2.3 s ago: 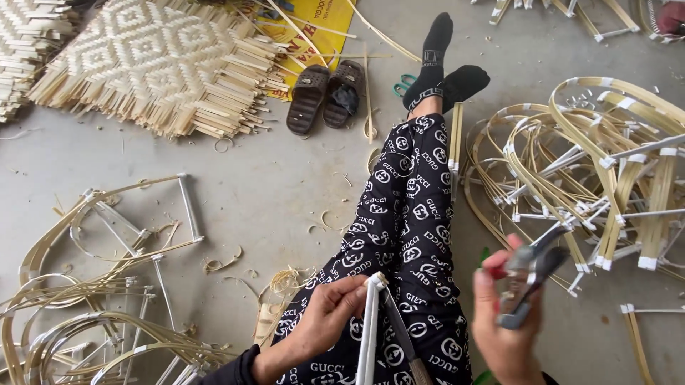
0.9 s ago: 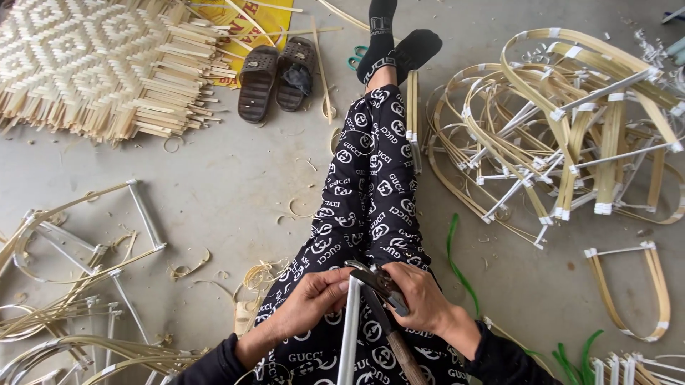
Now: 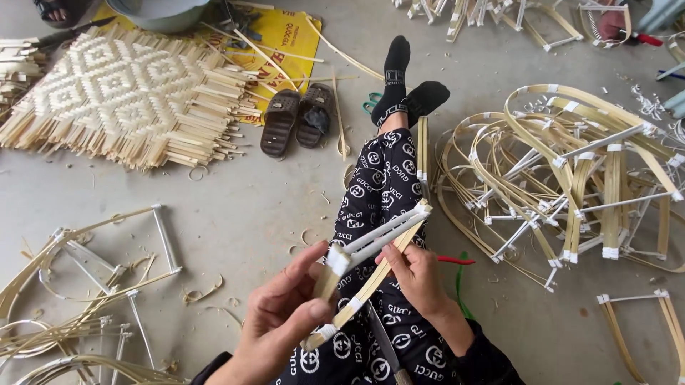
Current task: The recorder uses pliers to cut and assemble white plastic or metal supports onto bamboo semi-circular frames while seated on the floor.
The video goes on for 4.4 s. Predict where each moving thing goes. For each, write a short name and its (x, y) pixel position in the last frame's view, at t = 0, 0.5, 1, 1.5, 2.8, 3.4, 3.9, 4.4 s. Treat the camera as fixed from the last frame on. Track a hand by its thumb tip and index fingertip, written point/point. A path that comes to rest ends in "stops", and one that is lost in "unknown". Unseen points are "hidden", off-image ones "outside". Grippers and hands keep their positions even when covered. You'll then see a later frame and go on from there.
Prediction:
red-handled pruning pliers: (428, 258) (428, 258) (434, 282) (406, 306) (406, 282) stops
U-shaped bamboo frame with white crossbars: (364, 273) (327, 326) (345, 337) (357, 339) (326, 289) (373, 279) hidden hidden
left hand: (318, 299)/(320, 249) (367, 281)/(380, 264) (356, 300)/(372, 293) (360, 307)/(375, 297) (286, 242)/(291, 215) (344, 282)/(347, 227) (291, 268)/(289, 245) (265, 319)/(273, 288)
right hand: (384, 253)/(381, 250) (353, 304)/(354, 290) (421, 291)/(435, 266) (417, 321)/(414, 280) (403, 305)/(413, 250) (411, 278)/(405, 261) (493, 259)/(483, 239) (403, 310)/(407, 272)

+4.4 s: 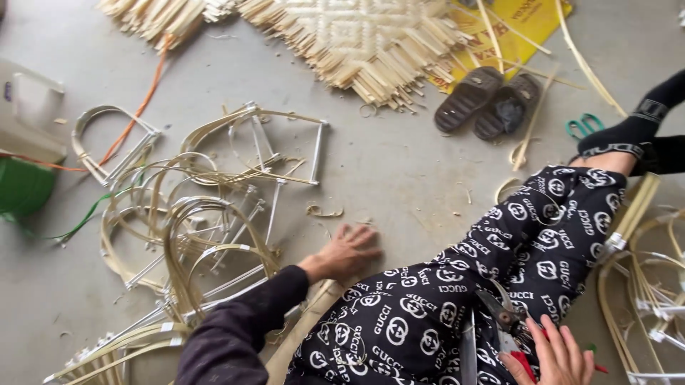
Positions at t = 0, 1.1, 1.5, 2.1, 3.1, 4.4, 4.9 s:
red-handled pruning pliers: (516, 334) (540, 351) (548, 357) (522, 360) (529, 382) (591, 345) (545, 360)
U-shaped bamboo frame with white crossbars: (276, 148) (276, 163) (303, 133) (438, 343) (471, 371) (541, 352) (517, 360)
left hand: (362, 270)/(381, 249) (302, 203)/(304, 192) (290, 119)/(269, 89) (466, 310)/(483, 320) (483, 334)/(501, 345) (491, 339)/(523, 312) (525, 312)/(541, 313)

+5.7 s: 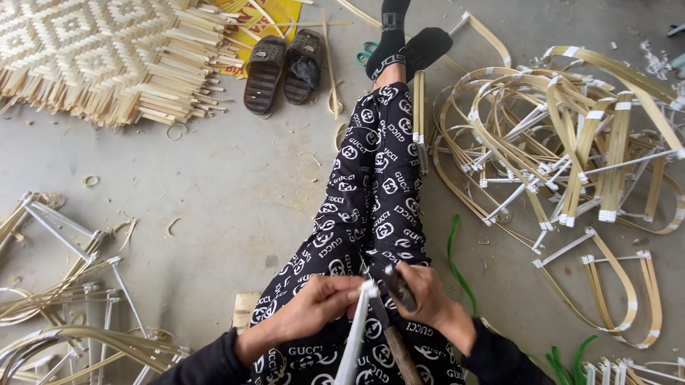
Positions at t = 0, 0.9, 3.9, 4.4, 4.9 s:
red-handled pruning pliers: (397, 287) (397, 237) hidden hidden (424, 222)
U-shaped bamboo frame with white crossbars: (354, 337) (392, 224) hidden hidden hidden
U-shaped bamboo frame with white crossbars: hidden hidden (207, 238) (160, 244) (164, 286)
left hand: (356, 287)/(375, 280) (347, 292)/(363, 238) (198, 226)/(186, 185) (132, 197)/(140, 186) (179, 238)/(195, 217)
right hand: (394, 288)/(395, 278) (404, 236)/(393, 222) unknown

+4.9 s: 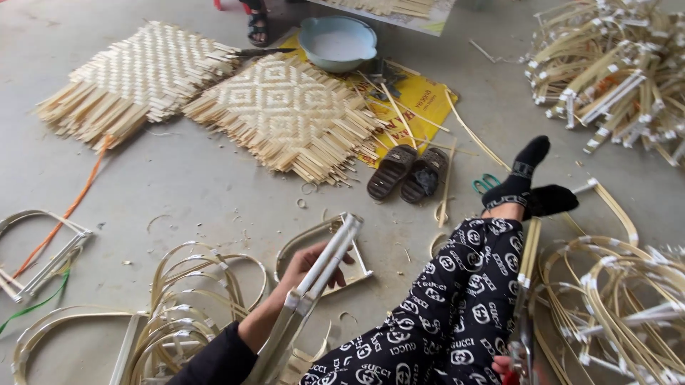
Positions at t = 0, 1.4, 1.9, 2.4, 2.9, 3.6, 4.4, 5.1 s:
red-handled pruning pliers: (521, 353) outside (465, 380) (580, 364) (495, 357) (495, 374) (466, 384) (466, 384)
U-shaped bamboo frame with white crossbars: (305, 294) outside outside (454, 330) outside outside outside outside
left hand: (335, 263)/(349, 252) (450, 373)/(464, 375) (446, 360)/(460, 370) (420, 288)/(424, 256) (469, 336)/(488, 317) (452, 349)/(464, 344) (481, 369)/(496, 373) (477, 366)/(496, 363)
right hand: (506, 379)/(513, 352) outside/(485, 373) (466, 384)/(471, 378) (553, 368)/(545, 331) (477, 363)/(465, 354) outside/(520, 346) (487, 354)/(511, 344) (490, 358)/(516, 344)

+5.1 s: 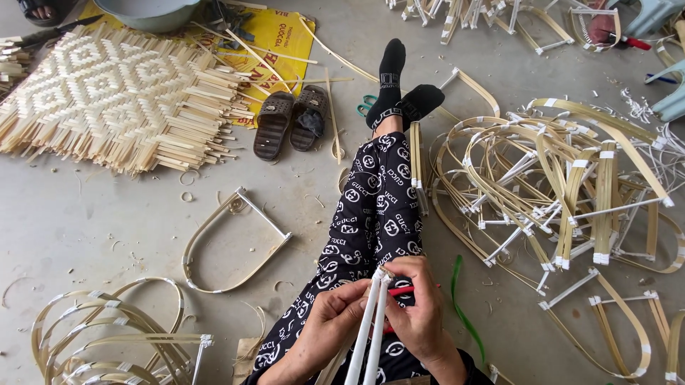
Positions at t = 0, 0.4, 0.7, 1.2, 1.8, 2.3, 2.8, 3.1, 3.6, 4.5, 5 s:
red-handled pruning pliers: (396, 293) (396, 293) (396, 293) (396, 293) (396, 293) (396, 293) (365, 317) (371, 295) (380, 300) (387, 296) (373, 300)
U-shaped bamboo frame with white crossbars: (366, 332) (379, 334) (353, 316) (401, 246) (487, 242) hidden hidden hidden hidden hidden hidden
U-shaped bamboo frame with white crossbars: (233, 241) (233, 241) (233, 241) (233, 241) (233, 241) (212, 234) (215, 301) (274, 320) (341, 319) (364, 323) (352, 333)
left hand: (370, 299)/(387, 286) (370, 297)/(384, 284) (343, 252)/(355, 244) (333, 283)/(342, 252) (306, 264)/(308, 243) (239, 232)/(238, 223) (240, 247)/(253, 240) (290, 264)/(304, 251) (320, 280)/(332, 267) (362, 282)/(371, 273) (347, 299)/(361, 289)
right hand: (375, 288)/(392, 266) (371, 284)/(386, 263) (385, 263)/(390, 226) (417, 261)/(410, 245) (476, 264)/(469, 250) (439, 290)/(434, 268) (379, 342)/(379, 279) (394, 319)/(388, 272) (388, 301)/(394, 264) (370, 307)/(372, 295) (406, 305)/(402, 266)

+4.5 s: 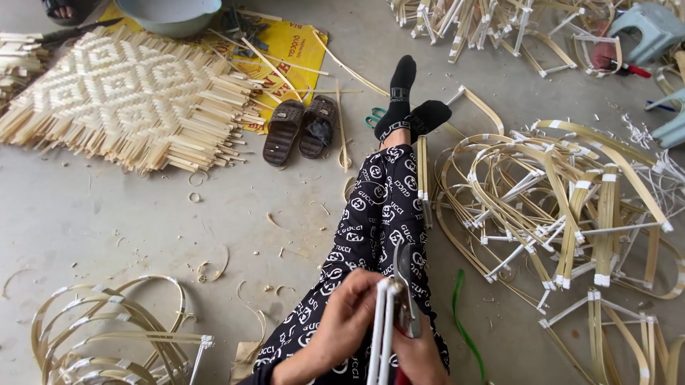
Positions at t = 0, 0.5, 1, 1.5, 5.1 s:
red-handled pruning pliers: (406, 305) (397, 310) (394, 327) (393, 322) (408, 320)
U-shaped bamboo frame with white crossbars: (381, 332) (369, 341) (361, 348) (366, 353) hidden
left hand: (380, 290)/(389, 282) (365, 307)/(379, 298) (363, 312)/(379, 303) (363, 313)/(378, 306) (271, 298)/(283, 275)
right hand: (384, 318)/(385, 306) (421, 318)/(419, 277) (406, 345)/(397, 289) (400, 327)/(398, 306) (413, 323)/(412, 308)

